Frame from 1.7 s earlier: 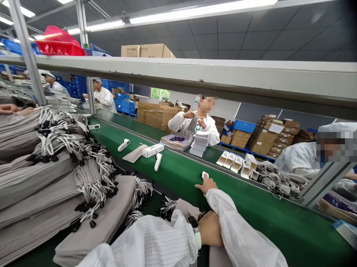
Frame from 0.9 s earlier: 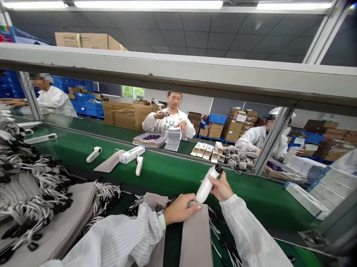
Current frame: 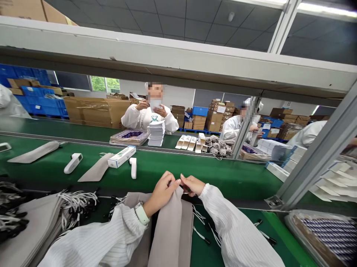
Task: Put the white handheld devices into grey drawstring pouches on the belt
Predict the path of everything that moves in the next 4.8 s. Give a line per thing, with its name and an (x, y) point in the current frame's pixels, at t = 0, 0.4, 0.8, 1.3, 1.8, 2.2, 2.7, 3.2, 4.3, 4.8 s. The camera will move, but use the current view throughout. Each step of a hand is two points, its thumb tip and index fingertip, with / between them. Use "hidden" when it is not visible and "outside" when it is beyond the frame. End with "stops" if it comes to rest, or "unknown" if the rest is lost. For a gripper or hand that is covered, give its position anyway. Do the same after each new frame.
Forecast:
white handheld device: (133, 168) (133, 168) (133, 168) (133, 168) (154, 166) (170, 168) (187, 175) hidden hidden hidden
grey drawstring pouch: (167, 230) (191, 229) (198, 215) (199, 177) (247, 184) stops
grey drawstring pouch: hidden hidden (188, 249) (188, 249) (175, 238) (179, 241) (186, 238) (171, 236) (206, 175) (204, 178)
left hand: (179, 180)/(173, 187) (183, 185)/(175, 196) (179, 174)/(183, 176) (181, 206)/(181, 202) (175, 202)/(178, 199) (180, 208)/(176, 201) (186, 197)/(181, 198) (181, 183)/(174, 186) (181, 188)/(182, 191) (178, 202)/(177, 198)
right hand: (180, 175)/(182, 191) (202, 163)/(199, 167) (176, 192)/(173, 183) (200, 178)/(205, 169) (160, 178)/(163, 163) (183, 173)/(188, 161) (189, 166)/(197, 158) (181, 172)/(179, 183) (208, 164)/(212, 159) (186, 193)/(184, 186)

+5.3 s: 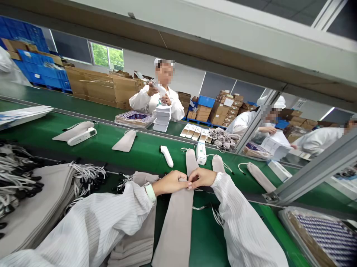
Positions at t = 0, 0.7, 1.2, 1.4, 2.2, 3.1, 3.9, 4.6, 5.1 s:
white handheld device: (167, 156) (187, 151) (192, 160) hidden hidden hidden hidden hidden hidden
grey drawstring pouch: (176, 226) (184, 212) (191, 208) (175, 208) (198, 201) (264, 168) stops
grey drawstring pouch: hidden hidden hidden hidden hidden (189, 213) (195, 207) (187, 207) (175, 201)
left hand: (190, 182)/(180, 187) (188, 179)/(185, 185) (187, 168)/(185, 175) (185, 165)/(184, 171) (188, 155)/(189, 169) (179, 189)/(177, 186) (182, 185)/(182, 180) (186, 177)/(182, 181) (186, 189)/(190, 190)
right hand: (189, 187)/(189, 184) (187, 157)/(194, 144) (195, 154)/(192, 153) (189, 158)/(185, 166) (190, 183)/(176, 174) (182, 185)/(180, 177) (186, 186)/(183, 178) (185, 184)/(186, 179) (165, 156)/(169, 154)

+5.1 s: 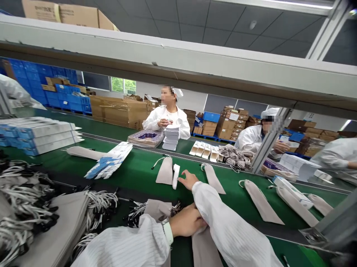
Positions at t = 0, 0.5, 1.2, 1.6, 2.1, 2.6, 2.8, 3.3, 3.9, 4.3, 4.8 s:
grey drawstring pouch: (205, 248) (209, 246) (214, 242) (260, 242) (227, 190) (225, 192) (269, 207) stops
stack of grey pouches: (157, 213) (157, 213) (157, 213) (157, 213) (157, 213) (192, 257) (192, 259) outside outside (193, 264) (192, 257)
left hand: (208, 223)/(212, 225) (210, 213)/(210, 217) (203, 191)/(203, 197) (220, 202)/(211, 221) (177, 207)/(181, 189) (195, 217)/(195, 211) (199, 216)/(196, 207) (195, 218)/(195, 208) (195, 202)/(197, 204) (193, 209)/(199, 204) (190, 209)/(196, 204)

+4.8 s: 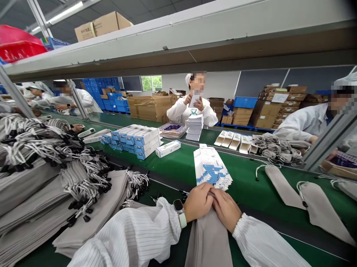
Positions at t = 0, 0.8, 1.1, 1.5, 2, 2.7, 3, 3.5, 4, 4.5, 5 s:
stack of grey pouches: (209, 239) (208, 236) (208, 250) (208, 242) (208, 241) (208, 249) outside (213, 253) (192, 265) (189, 259) (187, 264)
stack of grey pouches: hidden hidden outside outside outside (15, 137) (152, 165) outside outside outside outside
left hand: (208, 196)/(216, 193) (207, 196)/(211, 197) (206, 202)/(210, 198) (99, 189)/(101, 181) unknown
right hand: (214, 198)/(208, 192) (213, 199)/(212, 200) (212, 200)/(212, 199) (211, 200)/(213, 200) (212, 201)/(214, 202) (212, 201)/(213, 200) (211, 215)/(205, 185) (294, 211)/(285, 206) (239, 230)/(251, 239) (209, 219)/(203, 207) (217, 213)/(216, 211)

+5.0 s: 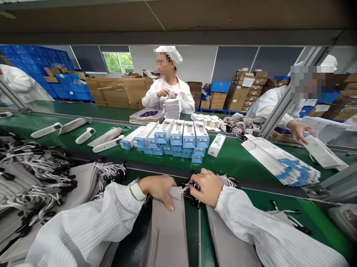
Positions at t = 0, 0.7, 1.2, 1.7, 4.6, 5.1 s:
white handheld device: (107, 145) (107, 145) (107, 145) (107, 145) (188, 146) (197, 153)
stack of grey pouches: (167, 231) (186, 218) (180, 228) (186, 229) (199, 212) (199, 212)
left hand: (174, 213)/(174, 197) (177, 186)/(184, 174) (185, 211)/(190, 185) (189, 190)/(186, 182) (185, 187)/(182, 188) unknown
right hand: (193, 185)/(192, 184) (188, 197)/(186, 166) (191, 182)/(191, 167) (192, 187)/(187, 182) (185, 151)/(193, 127) (209, 152)/(209, 132)

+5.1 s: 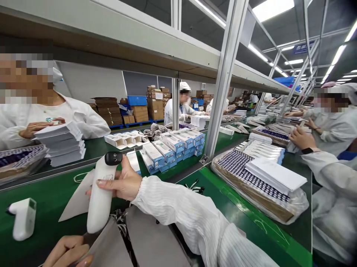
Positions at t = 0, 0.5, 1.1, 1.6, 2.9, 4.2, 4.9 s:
white handheld device: (23, 217) (23, 217) (23, 217) (23, 217) (106, 200) hidden hidden
grey drawstring pouch: outside outside outside (149, 170) (170, 163) stops
grey drawstring pouch: hidden hidden hidden outside outside (132, 166) (132, 180)
right hand: (93, 193)/(104, 161) (69, 231)/(79, 234) unknown

